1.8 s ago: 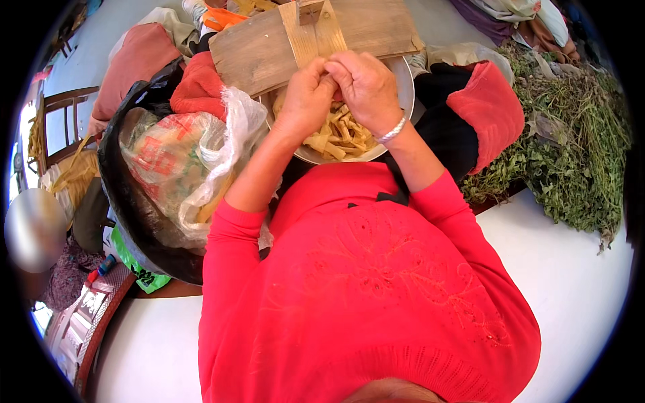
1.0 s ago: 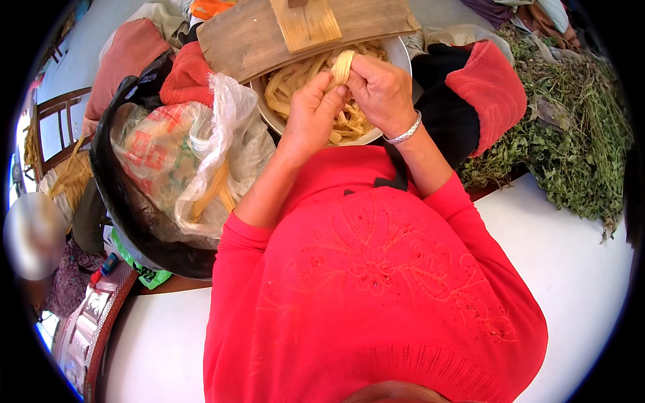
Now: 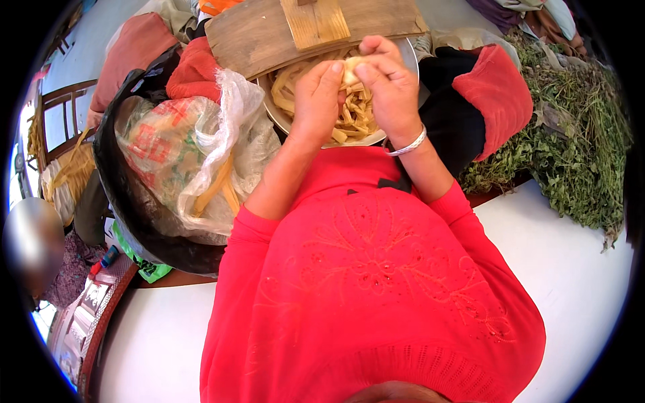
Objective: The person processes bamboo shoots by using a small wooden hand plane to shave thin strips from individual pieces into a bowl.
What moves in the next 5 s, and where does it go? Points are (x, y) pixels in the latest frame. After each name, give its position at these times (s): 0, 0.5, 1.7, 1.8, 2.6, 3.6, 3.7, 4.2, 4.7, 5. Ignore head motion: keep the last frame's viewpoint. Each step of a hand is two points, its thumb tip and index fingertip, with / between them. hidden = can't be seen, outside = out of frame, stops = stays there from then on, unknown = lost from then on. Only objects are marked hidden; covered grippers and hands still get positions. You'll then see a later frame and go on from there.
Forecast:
short pale yellow bamboo shoot strip: (351, 72) (354, 62) (320, 28) (320, 33) (364, 115) (422, 288) (440, 281) (421, 111) hidden hidden
long pale yellow bamboo shoot strip: hidden hidden hidden hidden (286, 92) (286, 92) (286, 92) (307, 112) (379, 178) (329, 181)
left hand: (334, 71)/(347, 75) (355, 87)/(347, 89) (297, 24)/(297, 25) (297, 25)/(295, 25) (360, 114)/(364, 110) (419, 293)/(430, 279) (447, 326)/(447, 307) (406, 139)/(413, 111) (363, 192)/(357, 170) (151, 192)/(162, 165)
right hand: (367, 63)/(361, 59) (365, 53)/(358, 49) (339, 17)/(337, 18) (340, 17)/(339, 17) (366, 122)/(373, 125) (334, 70)/(331, 65) (323, 65)/(323, 60) (324, 113)/(324, 103) (388, 194)/(387, 181) (477, 171)/(478, 159)

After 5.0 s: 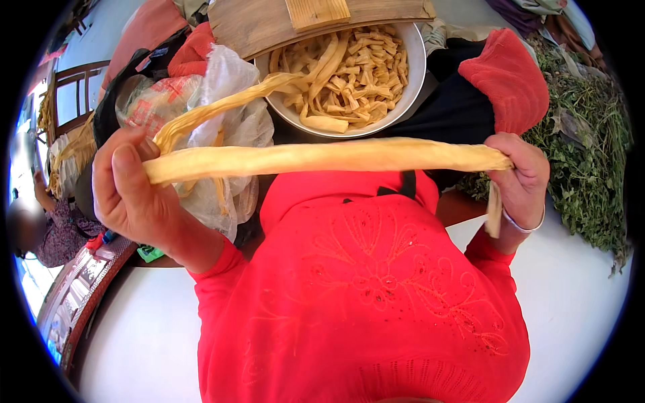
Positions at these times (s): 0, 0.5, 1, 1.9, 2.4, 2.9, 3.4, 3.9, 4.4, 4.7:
long pale yellow bamboo shoot strip: (302, 157) (315, 105) (405, 117) (371, 57) (360, 68) (361, 88) (363, 83) (367, 72) (366, 50) (345, 31)
left hand: (117, 151)/(134, 129) (401, 149)/(418, 103) (417, 77)/(388, 78) (353, 66)/(351, 63) (359, 82)/(357, 89) (345, 95)/(353, 85) (367, 96)/(367, 74) (357, 76)/(372, 88) (354, 64)/(349, 58) (332, 25)/(334, 28)
right hand: (483, 165)/(485, 150) (399, 134)/(405, 127) (406, 107)/(399, 115) (363, 59)/(369, 67) (363, 65)/(371, 64) (355, 86)/(370, 101) (359, 89)/(349, 84) (371, 53)/(369, 55) (359, 47)/(350, 46) (360, 22)/(354, 22)

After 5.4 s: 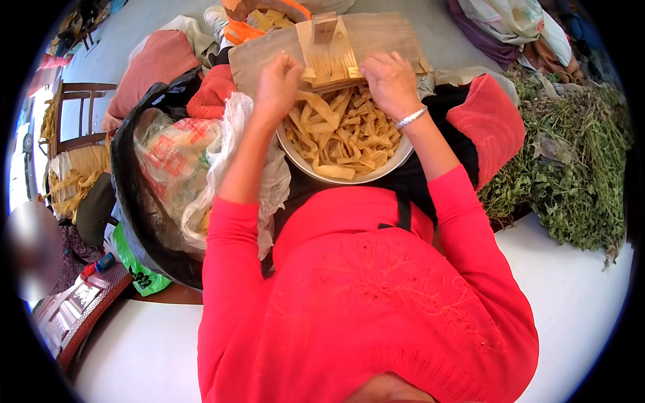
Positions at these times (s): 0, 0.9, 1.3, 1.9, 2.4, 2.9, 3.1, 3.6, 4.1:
long pale yellow bamboo shoot strip: (310, 86) (382, 103) (364, 101) (359, 124) (357, 117) (360, 121) (359, 114) (331, 60) hidden
left hand: (300, 67)/(300, 72) (371, 108)/(380, 117) (367, 117)/(367, 121) (364, 135)/(363, 113) (348, 110)/(359, 118) (345, 133)/(345, 124) (354, 116)/(349, 116) (312, 61)/(313, 62) (345, 95)/(348, 98)
right hand: (359, 68)/(360, 62) (376, 89)/(362, 82) (366, 99)/(362, 85) (356, 122)/(347, 127) (362, 116)/(361, 113) (368, 104)/(361, 97) (367, 109)/(363, 113) (348, 54)/(346, 57) (339, 93)/(346, 91)

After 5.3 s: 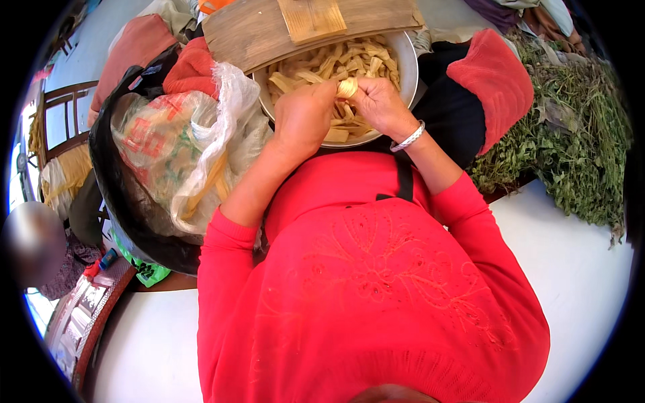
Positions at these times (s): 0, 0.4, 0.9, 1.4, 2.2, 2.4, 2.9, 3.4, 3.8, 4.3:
long pale yellow bamboo shoot strip: (347, 89) (350, 85) (342, 73) (343, 82) (314, 16) (310, 25) (361, 37) (482, 96) (374, 52) (354, 81)
left hand: (331, 97)/(335, 89) (353, 94)/(357, 70) (334, 67)/(346, 72) (327, 97)/(322, 95) (293, 16)/(295, 17) (296, 18)/(294, 20) (359, 56)/(362, 61) (436, 91)/(438, 93) (366, 75)/(368, 76) (357, 90)/(360, 69)
right hand: (340, 89)/(346, 100) (345, 88)/(334, 88) (351, 76)/(345, 74) (388, 37)/(381, 24) (337, 10)/(334, 12) (330, 18)/(331, 20) (347, 38)/(351, 37) (474, 103)/(441, 74) (374, 55)/(364, 43) (349, 85)/(339, 86)

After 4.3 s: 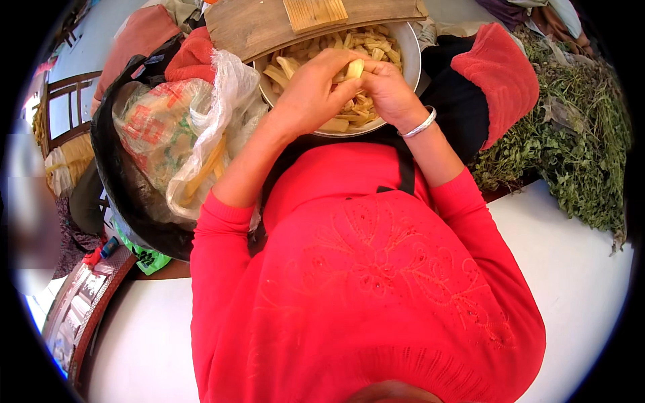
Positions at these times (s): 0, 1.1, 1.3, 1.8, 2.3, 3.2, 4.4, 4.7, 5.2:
long pale yellow bamboo shoot strip: (355, 70) (341, 35) (325, 17) (294, 13) (362, 60) (357, 69) (351, 67) (346, 56) (310, 4)
left hand: (357, 78)/(361, 57) (327, 38)/(331, 36) (303, 15)/(311, 14) (284, 12)/(282, 9) (352, 63)/(349, 68) (345, 79)/(348, 66) (324, 79)/(329, 71) (332, 61)/(329, 59) (287, 6)/(292, 7)
right hand: (350, 74)/(340, 74) (355, 29)/(351, 34) (345, 11)/(339, 13) (349, 8)/(345, 0) (363, 35)/(370, 36) (352, 66)/(348, 73) (370, 33)/(363, 19) (360, 50)/(355, 50) (331, 0)/(329, 1)

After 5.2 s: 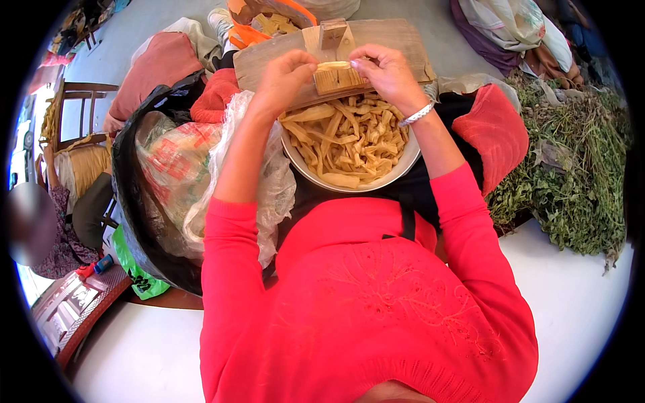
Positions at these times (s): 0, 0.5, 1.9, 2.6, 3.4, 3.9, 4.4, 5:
long pale yellow bamboo shoot strip: (334, 65) (325, 90) (379, 162) (367, 108) (367, 121) (366, 130) (346, 77) (337, 92)
left hand: (314, 65)/(317, 66) (313, 92)/(314, 93) (373, 162)/(368, 165) (361, 128)/(366, 124) (358, 118)/(365, 124) (351, 137)/(352, 128) (324, 81)/(327, 78) (324, 91)/(321, 88)
right hand: (353, 64)/(350, 64) (380, 82)/(369, 79) (380, 164)/(388, 171) (370, 108)/(367, 104) (370, 124)/(368, 120) (387, 102)/(377, 95) (367, 71)/(363, 72) (362, 82)/(363, 79)

